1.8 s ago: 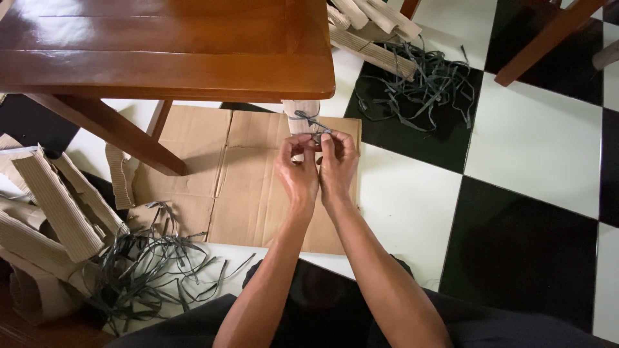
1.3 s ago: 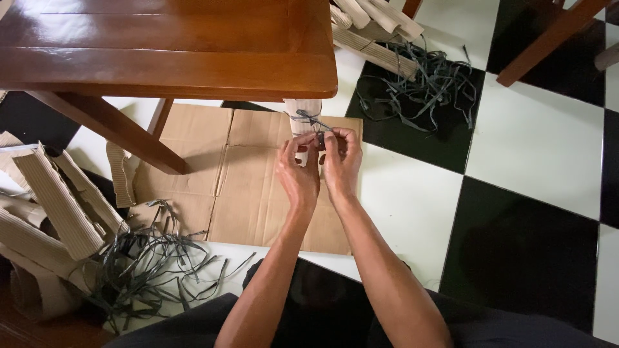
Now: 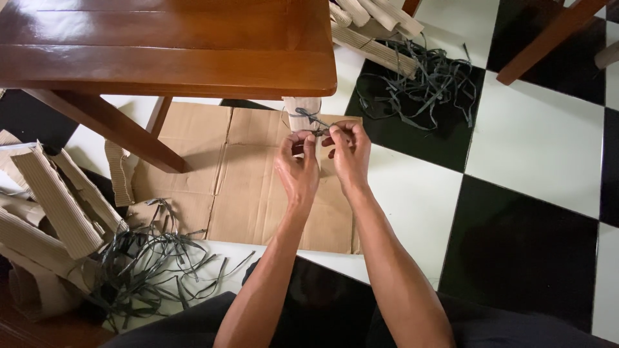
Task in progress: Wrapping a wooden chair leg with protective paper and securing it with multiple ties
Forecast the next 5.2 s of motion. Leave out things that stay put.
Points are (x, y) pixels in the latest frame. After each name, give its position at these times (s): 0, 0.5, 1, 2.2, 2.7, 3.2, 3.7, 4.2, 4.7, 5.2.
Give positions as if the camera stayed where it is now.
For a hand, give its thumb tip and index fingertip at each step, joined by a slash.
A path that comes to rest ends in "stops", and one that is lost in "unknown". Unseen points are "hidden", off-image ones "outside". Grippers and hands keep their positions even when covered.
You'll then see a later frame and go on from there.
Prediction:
dark gray tie strip: hidden hidden hidden hidden hidden hidden (182, 202) (181, 203) (140, 195) (266, 162)
left hand: (310, 137)/(311, 137) (308, 136)/(309, 136) (317, 135)/(322, 147) (318, 123)/(312, 147) (335, 173)/(337, 182) (205, 186)/(203, 192) (206, 226)/(202, 222) (195, 220)/(193, 216) (156, 201)/(156, 201) (248, 185)/(247, 174)
right hand: (333, 128)/(333, 129) (340, 132)/(341, 132) (339, 134)/(340, 135) (339, 139)/(341, 140) (363, 163)/(357, 166) (294, 194)/(295, 195) (271, 213)/(269, 216) (269, 212)/(267, 214) (267, 209)/(266, 210) (308, 192)/(306, 188)

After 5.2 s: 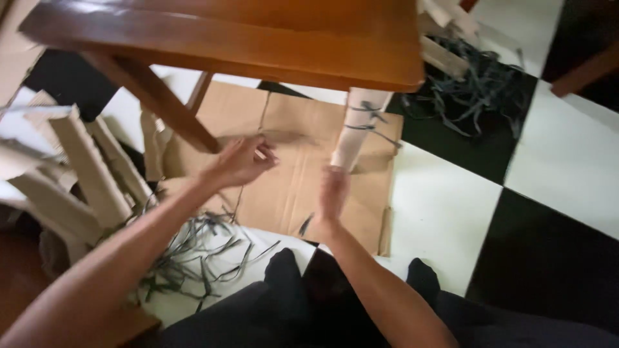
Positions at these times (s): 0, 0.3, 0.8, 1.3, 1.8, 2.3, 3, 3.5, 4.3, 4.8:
dark gray tie strip: (295, 140) (310, 130) (334, 114) (329, 127) (328, 128) (343, 140) (354, 140) (346, 146) (356, 141) (359, 136)
left hand: (274, 162)/(274, 151) (320, 115)/(323, 100) (332, 116)/(330, 123) (311, 142)/(309, 146) (308, 148)/(304, 153) (321, 163)/(321, 166) (349, 153)/(349, 150) (338, 144)/(332, 148) (344, 139)/(342, 147) (347, 149)/(343, 150)
right hand: (333, 177)/(330, 173) (390, 129)/(385, 130) (363, 114)/(361, 119) (373, 150)/(363, 136) (369, 150)/(361, 139) (355, 148)/(347, 141) (353, 147)/(344, 149) (346, 150)/(344, 151) (372, 145)/(365, 146) (380, 129)/(376, 133)

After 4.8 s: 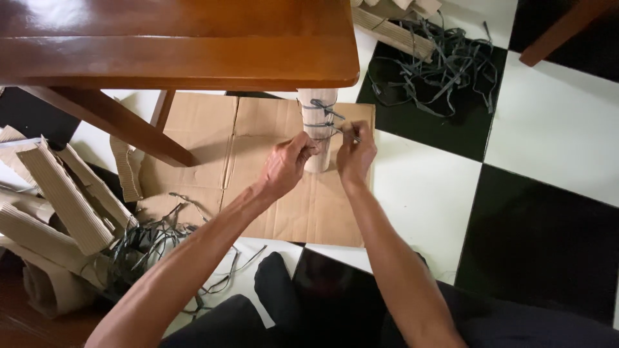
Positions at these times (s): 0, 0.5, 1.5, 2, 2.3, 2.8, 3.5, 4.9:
left hand: (315, 153)/(311, 153) (313, 147)/(310, 148) (321, 146)/(322, 145) (323, 143)/(324, 144) (322, 142)/(322, 145) (319, 143)/(319, 147) (317, 143)/(316, 146) (315, 144)/(313, 144)
right hand: (347, 127)/(344, 131) (329, 138)/(333, 131) (332, 134)/(331, 142) (327, 136)/(340, 143) (325, 148)/(320, 161) (321, 146)/(317, 155) (325, 139)/(320, 147) (344, 140)/(338, 147)

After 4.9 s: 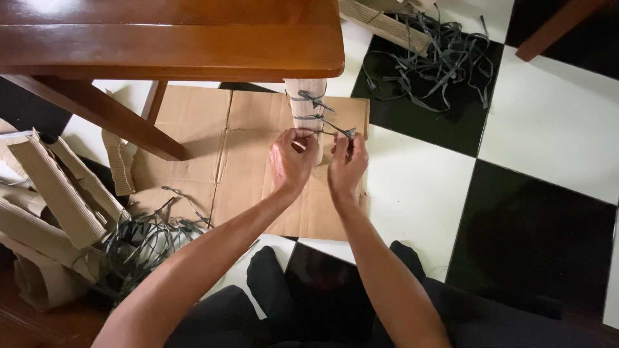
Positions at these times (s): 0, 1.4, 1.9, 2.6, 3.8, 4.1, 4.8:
left hand: (314, 140)/(311, 139) (318, 137)/(317, 137) (317, 139)/(316, 138) (320, 145)/(319, 143) (326, 133)/(329, 142) (322, 147)/(330, 164) (210, 233)/(207, 235)
right hand: (342, 135)/(337, 143) (322, 136)/(322, 139) (323, 137)/(324, 139) (332, 135)/(341, 125) (343, 141)/(342, 138) (370, 143)/(361, 141) (302, 191)/(303, 191)

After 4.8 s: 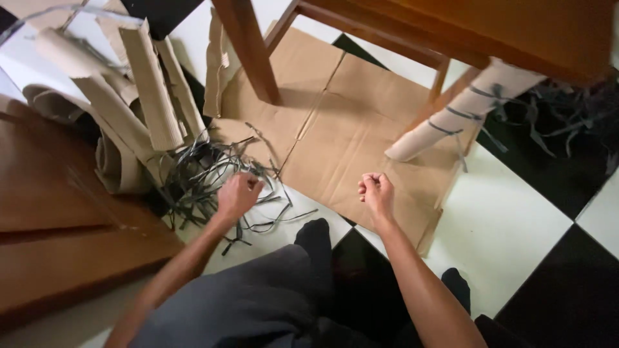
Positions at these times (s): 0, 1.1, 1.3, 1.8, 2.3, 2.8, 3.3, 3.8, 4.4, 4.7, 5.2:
dark gray tie strip: hidden (303, 172) (342, 117) (391, 117) (392, 116) (390, 121) (388, 122) (397, 136) (399, 136) (399, 138) (404, 135)
left hand: (262, 185)/(258, 187) (306, 179)/(312, 166) (334, 130)/(338, 121) (392, 117)/(400, 104) (380, 122)/(376, 128) (367, 132)/(366, 134) (361, 134)/(364, 136) (371, 153)/(373, 150) (393, 152)/(388, 150) (396, 155)/(394, 150) (403, 151)/(397, 147)
right hand: (365, 177)/(365, 177) (421, 179)/(421, 178) (462, 140)/(455, 136) (424, 132)/(422, 125) (421, 148)/(415, 152) (410, 151)/(409, 159) (413, 147)/(412, 142) (408, 142)/(408, 139) (405, 142)/(402, 141) (407, 144)/(403, 138) (405, 143)/(398, 141)

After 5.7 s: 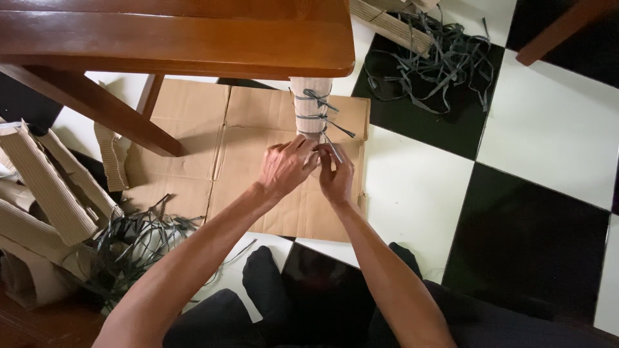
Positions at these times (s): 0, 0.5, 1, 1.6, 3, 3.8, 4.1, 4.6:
left hand: (315, 152)/(313, 147) (318, 156)/(312, 161) (311, 153)/(309, 149) (319, 146)/(320, 155) (313, 157)/(320, 153) (310, 149)/(315, 148) (309, 146)/(311, 149) (320, 145)/(320, 149)
right hand: (322, 149)/(315, 149) (321, 147)/(317, 147) (318, 148)/(317, 149) (321, 147)/(320, 147) (335, 141)/(331, 144) (321, 142)/(324, 141) (319, 143)/(320, 142) (325, 140)/(328, 140)

